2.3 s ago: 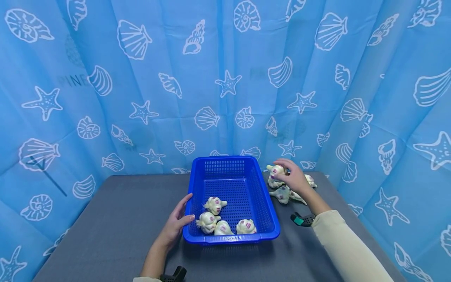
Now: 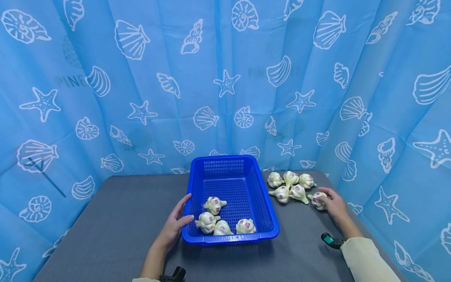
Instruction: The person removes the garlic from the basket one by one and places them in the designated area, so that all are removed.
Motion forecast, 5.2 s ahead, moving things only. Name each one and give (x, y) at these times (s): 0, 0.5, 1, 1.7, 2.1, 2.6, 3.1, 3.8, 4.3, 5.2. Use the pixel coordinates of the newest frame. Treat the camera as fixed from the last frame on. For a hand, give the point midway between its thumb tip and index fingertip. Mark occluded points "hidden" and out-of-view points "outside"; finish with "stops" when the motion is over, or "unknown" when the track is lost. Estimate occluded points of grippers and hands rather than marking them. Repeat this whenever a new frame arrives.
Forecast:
right hand: (323, 193) (321, 193) (321, 192) (323, 180) (311, 169) (289, 161) (268, 158) (236, 167) (222, 174) (214, 202)

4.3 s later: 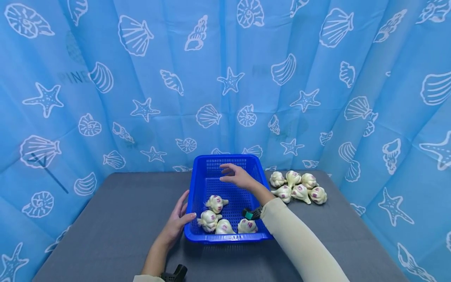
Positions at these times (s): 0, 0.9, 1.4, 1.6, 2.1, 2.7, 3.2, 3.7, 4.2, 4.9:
white garlic bulb: (216, 204) (215, 204) (215, 203) (214, 203) (214, 203) (217, 199) (224, 189) (234, 175) (247, 168) (269, 173)
right hand: (224, 173) (216, 200) (216, 202) (216, 203) (215, 203) (219, 199) (224, 187) (234, 174) (246, 168) (269, 171)

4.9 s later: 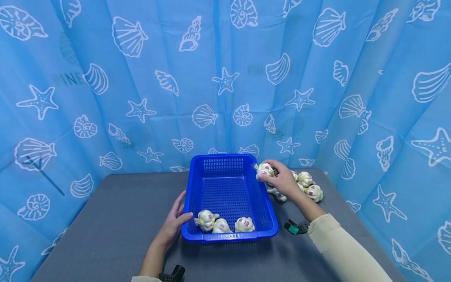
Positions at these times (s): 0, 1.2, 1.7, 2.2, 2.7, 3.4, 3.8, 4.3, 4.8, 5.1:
white garlic bulb: (265, 172) (283, 200) (282, 206) stops
right hand: (265, 170) (286, 197) (285, 204) (285, 204) (289, 201) (286, 184) (274, 177) (258, 173) (236, 176) (226, 181)

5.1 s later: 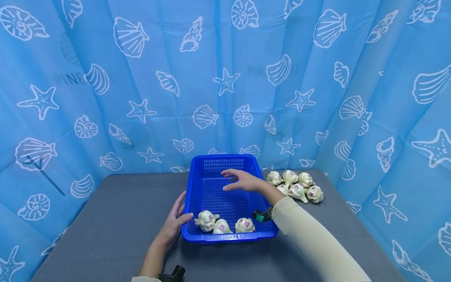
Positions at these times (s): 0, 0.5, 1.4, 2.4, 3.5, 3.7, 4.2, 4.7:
white garlic bulb: (206, 221) (206, 221) (206, 221) (207, 221) (218, 204) (221, 199) (233, 187) (248, 185)
right hand: (226, 182) (213, 197) (208, 215) (210, 218) (220, 201) (223, 196) (235, 184) (251, 183)

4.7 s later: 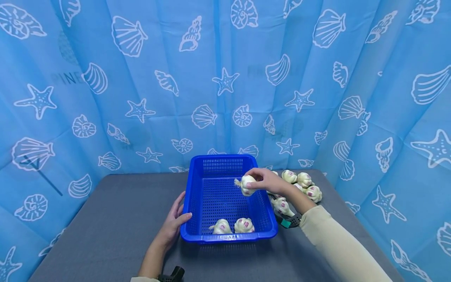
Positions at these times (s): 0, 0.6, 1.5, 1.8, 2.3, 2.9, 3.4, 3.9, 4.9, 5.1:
white garlic bulb: (247, 185) (268, 186) (294, 193) (298, 198) (300, 205) stops
right hand: (250, 183) (271, 183) (299, 189) (303, 194) (306, 202) (306, 205) (309, 199) (301, 186) (272, 172) (265, 170)

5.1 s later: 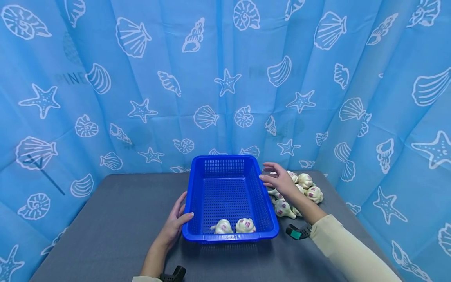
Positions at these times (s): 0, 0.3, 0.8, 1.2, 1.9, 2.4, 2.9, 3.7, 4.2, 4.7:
white garlic bulb: (223, 227) (223, 227) (223, 227) (223, 227) (223, 227) (223, 228) (224, 228) (226, 225) (225, 208) (234, 191)
right hand: (266, 170) (253, 171) (236, 177) (226, 190) (218, 216) (219, 226) (223, 228) (222, 223) (224, 205) (235, 186)

